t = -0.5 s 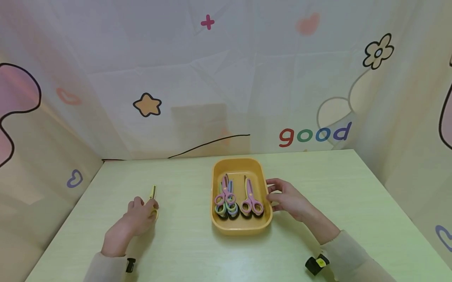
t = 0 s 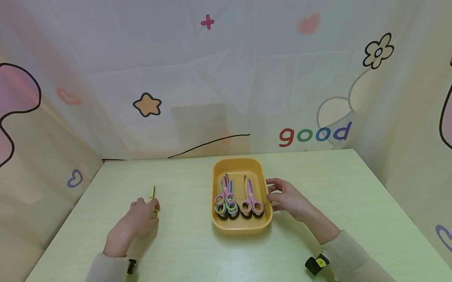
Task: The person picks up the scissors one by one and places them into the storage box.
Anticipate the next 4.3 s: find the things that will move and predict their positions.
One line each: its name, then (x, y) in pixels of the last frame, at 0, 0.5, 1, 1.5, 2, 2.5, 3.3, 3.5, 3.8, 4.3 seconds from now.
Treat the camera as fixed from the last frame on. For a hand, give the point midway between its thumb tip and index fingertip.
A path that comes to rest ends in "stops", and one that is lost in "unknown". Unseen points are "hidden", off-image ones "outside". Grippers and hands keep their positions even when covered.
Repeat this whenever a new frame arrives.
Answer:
yellow scissors: (153, 199) (159, 201) (168, 194) (180, 187) (191, 181) (204, 180) (219, 177) (223, 178) (225, 183) hidden
left hand: (166, 209) (174, 207) (181, 200) (191, 194) (202, 192) (215, 192) (232, 190) (234, 190) (236, 193) unknown

